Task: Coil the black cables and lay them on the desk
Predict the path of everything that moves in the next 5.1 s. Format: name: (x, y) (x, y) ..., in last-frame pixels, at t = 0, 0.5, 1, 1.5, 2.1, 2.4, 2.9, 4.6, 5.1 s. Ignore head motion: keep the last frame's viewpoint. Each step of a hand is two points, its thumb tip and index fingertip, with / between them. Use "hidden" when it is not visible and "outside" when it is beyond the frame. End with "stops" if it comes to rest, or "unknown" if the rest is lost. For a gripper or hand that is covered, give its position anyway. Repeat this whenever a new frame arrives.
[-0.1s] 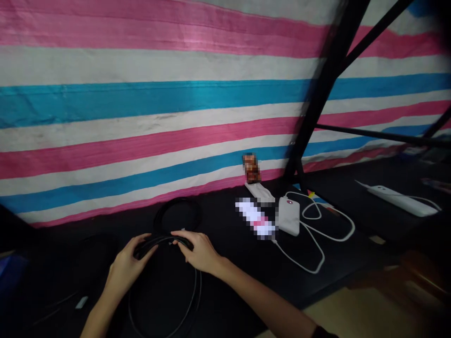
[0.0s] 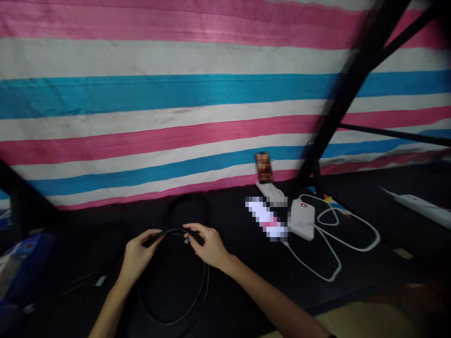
black cable: (173, 276) (172, 275) (176, 258) (188, 249) (183, 273) (180, 272) (183, 265) (192, 195) (170, 208)
left hand: (164, 237)/(161, 233) (157, 231)/(160, 233) (161, 236)/(162, 231) (165, 236)/(164, 247) (172, 240)/(177, 244) (166, 234)/(167, 246) (160, 232)/(158, 234) unknown
right hand: (190, 237)/(183, 227) (189, 226)/(182, 227) (189, 232)/(185, 225) (211, 210)/(208, 207) (197, 223)/(189, 233) (198, 223)/(195, 236) (200, 219)/(198, 226) (262, 185)/(258, 191) (189, 234)/(188, 223)

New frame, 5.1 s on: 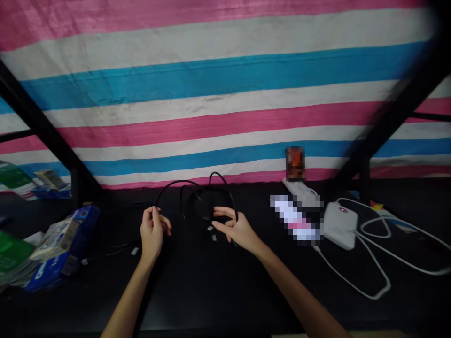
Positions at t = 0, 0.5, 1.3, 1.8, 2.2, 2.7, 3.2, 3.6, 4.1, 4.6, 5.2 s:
black cable: (197, 195) (193, 209) (218, 188) (215, 186) (203, 191) (215, 204) (220, 218) (221, 226) (221, 204) (209, 200) (210, 200)
left hand: (159, 209)/(161, 211) (163, 212)/(163, 224) (142, 208)/(147, 212) (122, 215)/(131, 218) (140, 213)/(150, 215) (204, 203)/(187, 178) (201, 212)/(199, 226) (205, 213)/(203, 229) (200, 215)/(210, 223) (184, 198)/(190, 204) (199, 208)/(196, 202)
right hand: (215, 222)/(214, 212) (222, 213)/(218, 218) (273, 195)/(266, 200) (273, 186)/(266, 189) (249, 194)/(241, 192) (242, 202)/(236, 209) (234, 209)/(235, 196) (237, 204)/(248, 220) (237, 202)/(245, 222) (220, 214)/(221, 212) (227, 203)/(226, 204)

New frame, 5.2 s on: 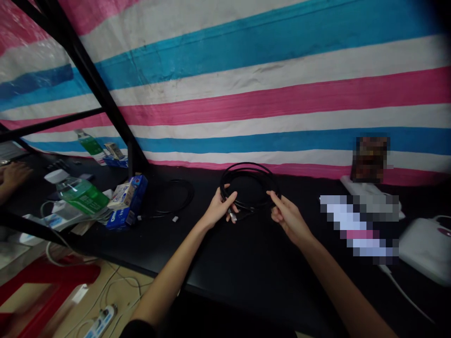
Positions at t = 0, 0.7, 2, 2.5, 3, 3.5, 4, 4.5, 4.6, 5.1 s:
black cable: (248, 187) (240, 191) (251, 192) (245, 191) stops
left hand: (236, 192)/(231, 186) (206, 190)/(203, 182) (234, 191)/(231, 187) (214, 193)/(215, 190) (223, 197)/(224, 197) (225, 198)/(227, 199) (197, 191)/(196, 187) (205, 194)/(206, 191) (206, 194)/(207, 192) (211, 196)/(212, 195)
right hand: (268, 193)/(265, 193) (269, 198)/(269, 193) (266, 197)/(267, 196) (277, 198)/(279, 190) (279, 202)/(276, 195) (278, 202)/(276, 197) (278, 200)/(276, 198) (275, 203)/(272, 199) stops

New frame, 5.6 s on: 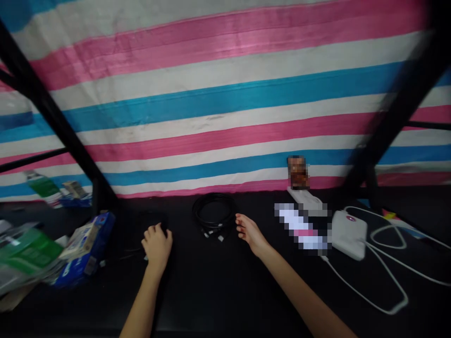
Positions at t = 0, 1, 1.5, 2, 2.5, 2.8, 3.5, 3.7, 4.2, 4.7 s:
black cable: (144, 233) (161, 268) (178, 239) (196, 206) (204, 217) (200, 220) (205, 223) (205, 225) (196, 233) (186, 227)
left hand: (164, 229)/(159, 223) (139, 257)/(136, 253) unknown
right hand: (237, 218)/(236, 216) (239, 220)/(240, 219) (228, 223)/(222, 222) (222, 225)/(214, 230) (227, 220)/(218, 224) (226, 219)/(222, 217) (220, 225)/(213, 233) (226, 220)/(218, 230) (220, 225)/(213, 230) (228, 222)/(218, 226)

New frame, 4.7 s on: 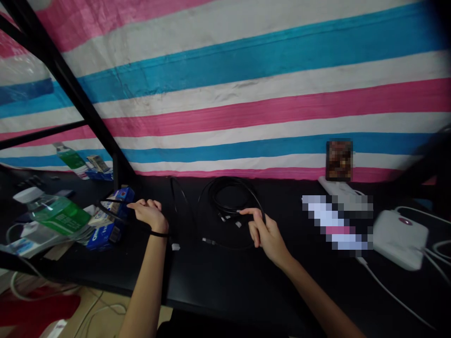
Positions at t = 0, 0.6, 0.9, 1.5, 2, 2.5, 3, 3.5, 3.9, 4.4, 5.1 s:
black cable: (208, 211) (223, 221) (227, 221) (231, 221) (233, 217) (234, 234) (222, 216) (222, 214) (225, 210) (232, 196) (234, 196)
left hand: (125, 203)/(143, 204) (151, 190)/(166, 196) (206, 196)/(207, 199) (204, 195)/(205, 202) (211, 197)/(206, 216) (220, 207)/(213, 217) (207, 197)/(199, 215) (206, 200)/(198, 210) (209, 199)/(209, 206) (222, 202)/(219, 198) (218, 204)/(213, 192)
right hand: (255, 210)/(241, 213) (267, 199)/(251, 197) (246, 211)/(241, 206) (237, 219)/(239, 208) (239, 215)/(240, 235) (247, 213)/(242, 215) (241, 222)/(238, 228) (258, 212)/(236, 214) (254, 224)/(242, 203) (249, 210)/(247, 199) (254, 207)/(256, 197)

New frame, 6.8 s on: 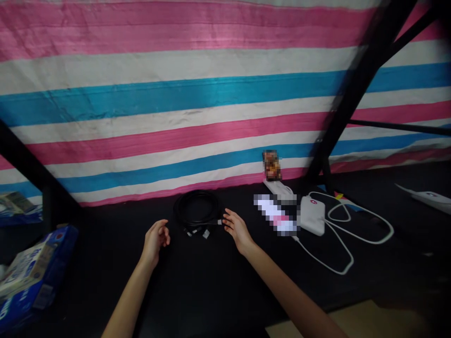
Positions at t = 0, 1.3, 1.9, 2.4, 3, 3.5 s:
black cable: (198, 208) (198, 208) (197, 209) (185, 221) (180, 226) (172, 225)
left hand: (167, 222)/(168, 223) (179, 225)/(179, 221) (203, 236)/(203, 221) (184, 224)/(184, 232) (197, 242)/(196, 234) (177, 224)/(175, 242)
right hand: (228, 217)/(225, 210) (225, 219)/(224, 215) (224, 220)/(223, 216) (230, 212)/(228, 209) (220, 221)/(218, 219) (219, 221)/(217, 220)

